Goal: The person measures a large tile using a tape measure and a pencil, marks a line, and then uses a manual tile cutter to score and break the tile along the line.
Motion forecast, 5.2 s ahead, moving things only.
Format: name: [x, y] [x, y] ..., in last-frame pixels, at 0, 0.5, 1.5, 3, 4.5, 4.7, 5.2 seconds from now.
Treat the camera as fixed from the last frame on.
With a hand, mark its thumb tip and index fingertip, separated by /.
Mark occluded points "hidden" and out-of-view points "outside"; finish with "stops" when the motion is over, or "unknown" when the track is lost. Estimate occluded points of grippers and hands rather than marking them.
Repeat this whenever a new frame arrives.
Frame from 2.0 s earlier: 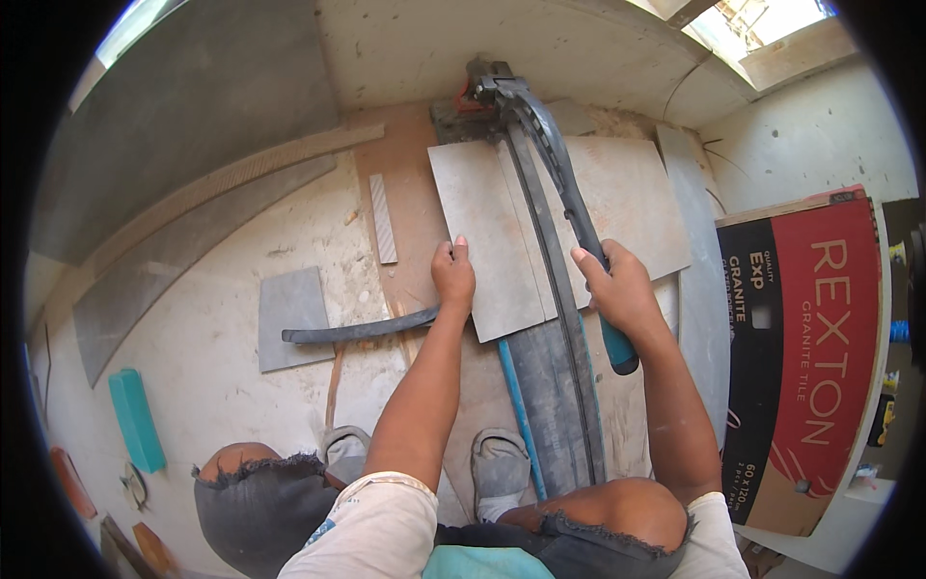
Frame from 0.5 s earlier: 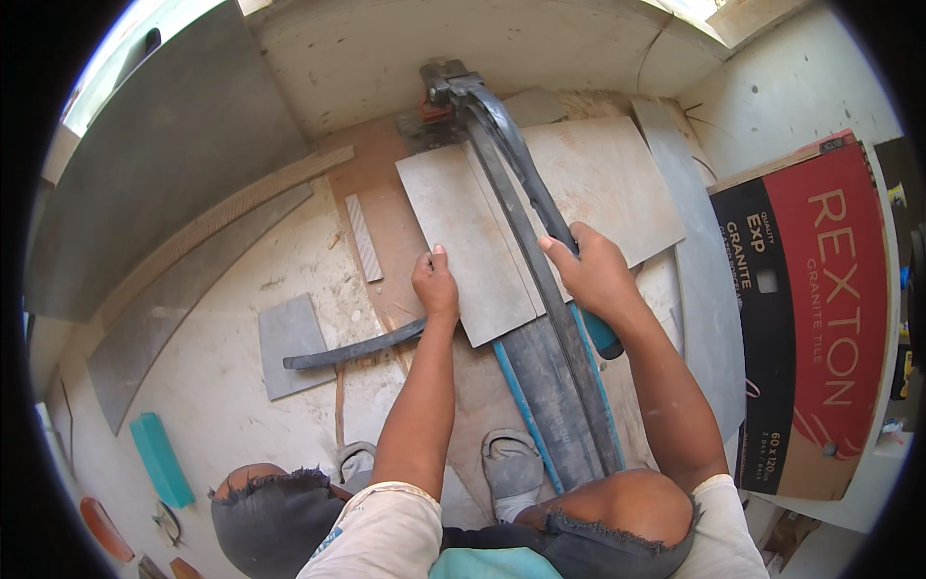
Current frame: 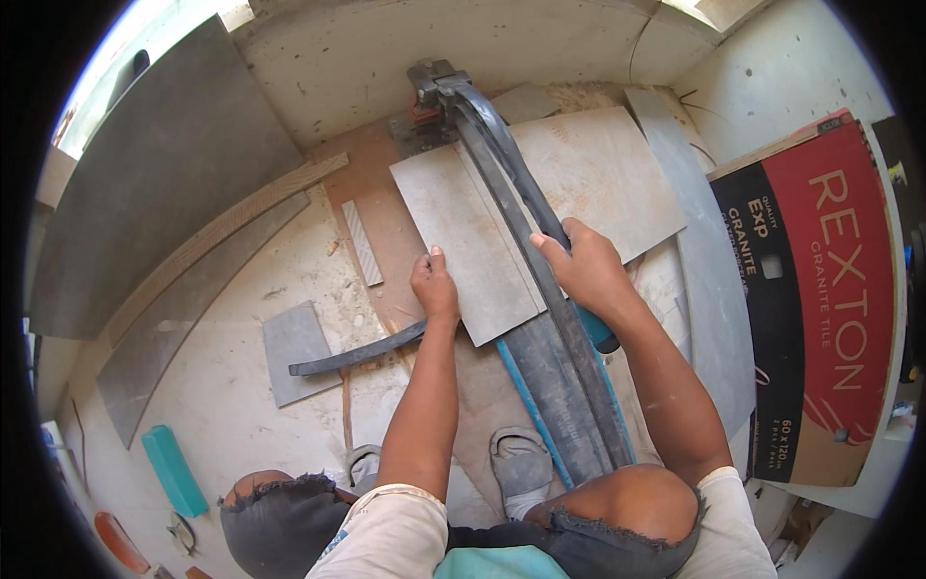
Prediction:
manual tile cutter with teal-grip lever: [535, 206] [537, 221] [546, 250] [587, 340] [604, 368] [599, 358] [605, 347]
light grey tile with pencil line: [554, 188] [553, 193] [557, 197] [479, 255] [459, 231] [467, 251] [580, 215]
left hand: [434, 248]/[444, 261] [434, 245]/[445, 253] [440, 247]/[440, 256] [447, 262]/[430, 264] [460, 271]/[446, 276] stops
right hand: [540, 237]/[566, 249] [537, 244]/[560, 255] [554, 275]/[574, 281] [600, 383]/[614, 373] [620, 425]/[632, 417] [623, 426]/[637, 423] [624, 428]/[639, 420]

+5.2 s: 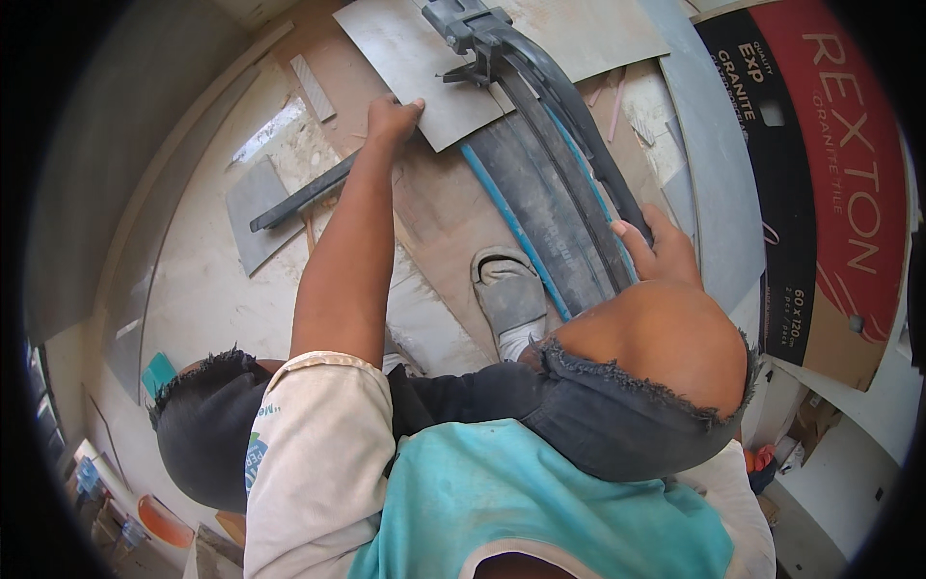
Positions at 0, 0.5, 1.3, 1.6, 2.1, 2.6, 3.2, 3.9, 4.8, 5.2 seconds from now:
manual tile cutter with teal-grip lever: [582, 133] [581, 130] [585, 149] [579, 150] [585, 161] [590, 160] [573, 131] [536, 64] [500, 16] outside
light grey tile with pencil line: [543, 29] [544, 29] [529, 47] [520, 41] [524, 46] [528, 44] [526, 28] [522, 14] [521, 4] [522, 1]
right hand: [621, 228]/[638, 225] [619, 229]/[635, 219] [620, 240]/[636, 242] [620, 249]/[634, 242] [626, 265]/[637, 257] [629, 272]/[643, 254] [627, 276]/[648, 250] [590, 171]/[609, 175] [539, 85]/[571, 102] [516, 55]/[554, 76]

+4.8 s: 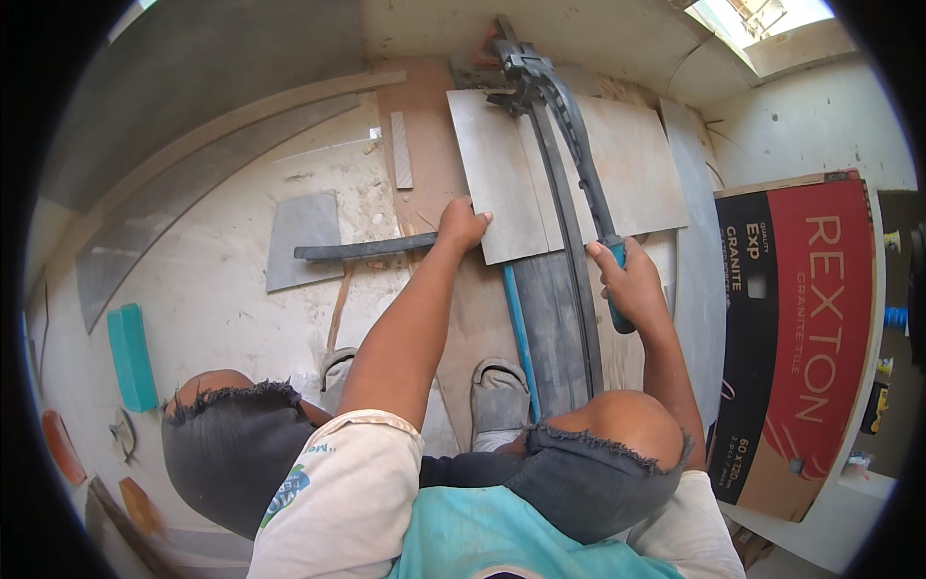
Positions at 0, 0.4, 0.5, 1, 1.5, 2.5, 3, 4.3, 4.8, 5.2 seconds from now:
manual tile cutter with teal-grip lever: [586, 174] [582, 155] [580, 154] [579, 147] [579, 147] [577, 150] [577, 151] [593, 217] [597, 250] [598, 271]
light grey tile with pencil line: [593, 156] [595, 154] [593, 153] [597, 156] [597, 158] [595, 158] hidden [586, 175] stops
right hand: [594, 246]/[608, 263] [587, 215]/[604, 238] [585, 210]/[602, 233] [582, 195]/[597, 218] [587, 197]/[593, 224] [584, 196]/[593, 224] [585, 198]/[594, 226] [599, 281]/[611, 300] [604, 323]/[615, 337] [608, 355]/[618, 361]

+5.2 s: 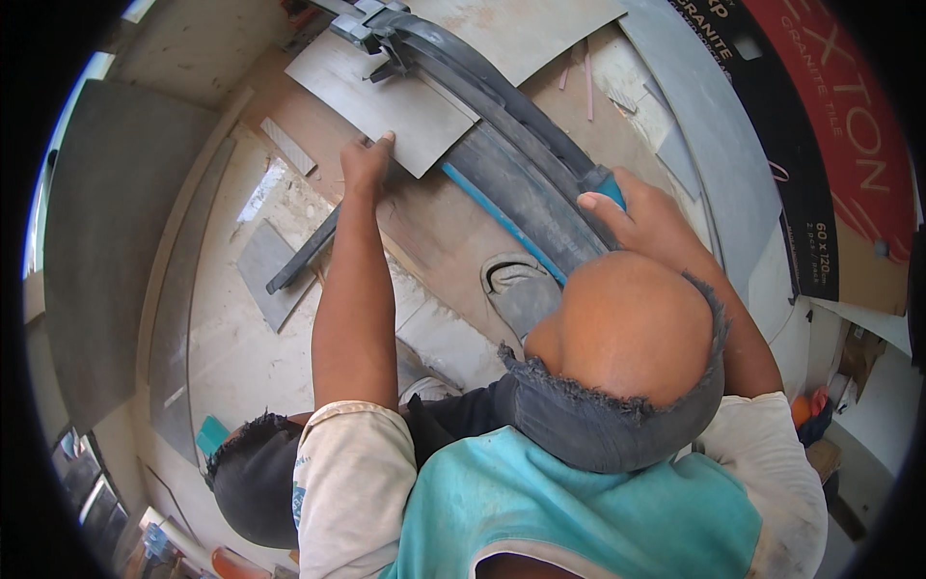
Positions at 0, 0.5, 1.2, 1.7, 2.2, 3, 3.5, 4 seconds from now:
manual tile cutter with teal-grip lever: [518, 113] [532, 124] [550, 141] [556, 149] [557, 153] [556, 152] stops
light grey tile with pencil line: [470, 36] [473, 39] [476, 43] [483, 48] stops
right hand: [587, 198]/[613, 197] [612, 231]/[639, 230] [649, 274]/[657, 259] [659, 283]/[665, 268] [657, 283]/[667, 271] [653, 283]/[660, 262] stops

